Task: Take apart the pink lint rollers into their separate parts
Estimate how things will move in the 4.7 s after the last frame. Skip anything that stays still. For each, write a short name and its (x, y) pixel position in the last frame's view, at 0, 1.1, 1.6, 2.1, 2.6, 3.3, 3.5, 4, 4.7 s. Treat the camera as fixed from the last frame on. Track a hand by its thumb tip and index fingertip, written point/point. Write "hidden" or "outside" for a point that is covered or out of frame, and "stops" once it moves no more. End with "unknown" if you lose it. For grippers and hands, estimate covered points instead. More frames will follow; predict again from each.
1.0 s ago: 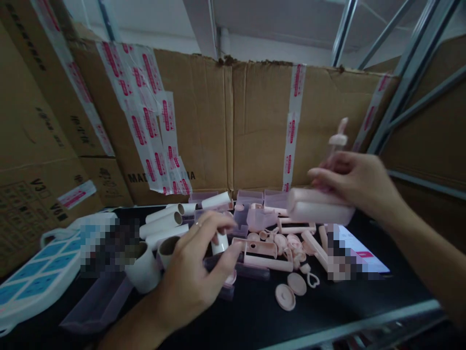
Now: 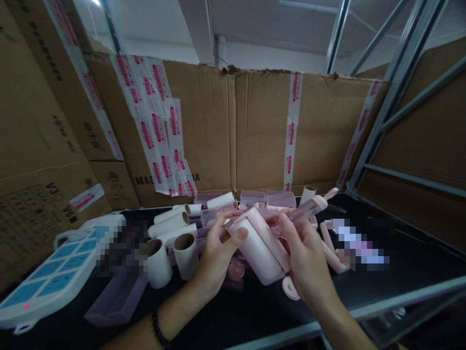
pink lint roller frame with translucent handle: (280, 227) (330, 217) (321, 221) (313, 218) (279, 207) (279, 216) (281, 220) (289, 223) (275, 219)
translucent purple roller cover: (256, 249) (271, 295) (274, 283) (269, 287) stops
white adhesive paper roll: (258, 248) (309, 223) (301, 229) (296, 227) (252, 212) (262, 220) (263, 223) (270, 225) (236, 206)
round pink roll end cap: hidden hidden hidden hidden (263, 214) (268, 218) (269, 221) (277, 224) (235, 195)
left hand: (250, 228)/(242, 216) (259, 315)/(268, 284) (274, 308)/(270, 269) (256, 250)/(266, 230) (261, 222)/(256, 204) (284, 232)/(279, 202) (283, 233)/(278, 207) (284, 233)/(282, 212) (257, 202)/(240, 190)
right hand: (280, 216)/(271, 215) (342, 200)/(333, 205) (332, 205)/(322, 209) (317, 203)/(305, 208) (289, 193)/(275, 207) (280, 227)/(275, 209) (278, 230)/(271, 210) (288, 231)/(282, 215) (286, 190)/(281, 193)

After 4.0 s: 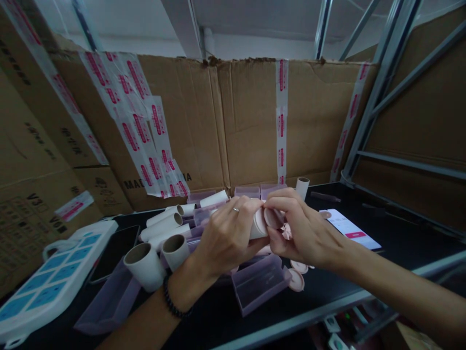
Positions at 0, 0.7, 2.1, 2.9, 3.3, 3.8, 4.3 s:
pink lint roller frame with translucent handle: (274, 219) (260, 215) (342, 189) (290, 191) (253, 187) (233, 175) (240, 180)
white adhesive paper roll: (255, 223) (217, 206) (234, 217) (236, 236) (244, 258) (242, 226) (247, 217)
round pink roll end cap: (261, 221) (215, 195) (237, 203) (241, 208) (253, 230) (249, 216) (266, 207)
left hand: (271, 229)/(267, 208) (239, 200)/(221, 189) (244, 215)/(239, 202) (247, 222)/(245, 209) (259, 250)/(261, 231) (252, 227)/(247, 214) (251, 228)/(241, 211)
right hand: (274, 227)/(264, 212) (269, 186)/(267, 188) (324, 186)/(325, 182) (318, 199)/(329, 187) (293, 173)/(285, 174) (243, 222)/(243, 205) (266, 212)/(256, 194)

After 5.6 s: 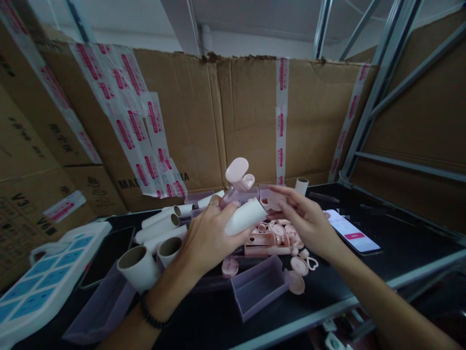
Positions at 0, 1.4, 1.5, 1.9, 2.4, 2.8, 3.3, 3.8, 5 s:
pink lint roller frame with translucent handle: (237, 180) (226, 174) (221, 172) (230, 178) (228, 177) (226, 177) (227, 179) (225, 179) (221, 180)
round pink roll end cap: hidden (274, 235) (282, 232) (287, 226) (284, 225) (282, 223) (283, 224) (280, 220) (285, 221)
left hand: (249, 227)/(238, 210) (248, 214)/(243, 210) (243, 209)/(239, 209) (242, 207)/(239, 219) (241, 204)/(238, 219) (240, 206)/(241, 212) (240, 206)/(241, 214) (239, 204)/(239, 217) (240, 207)/(236, 217)
right hand: (281, 204)/(272, 190) (259, 245)/(252, 217) (267, 244)/(260, 213) (284, 237)/(277, 202) (286, 234)/(279, 201) (283, 235)/(275, 201) (286, 230)/(267, 206) (277, 229)/(270, 200) (286, 221)/(285, 221)

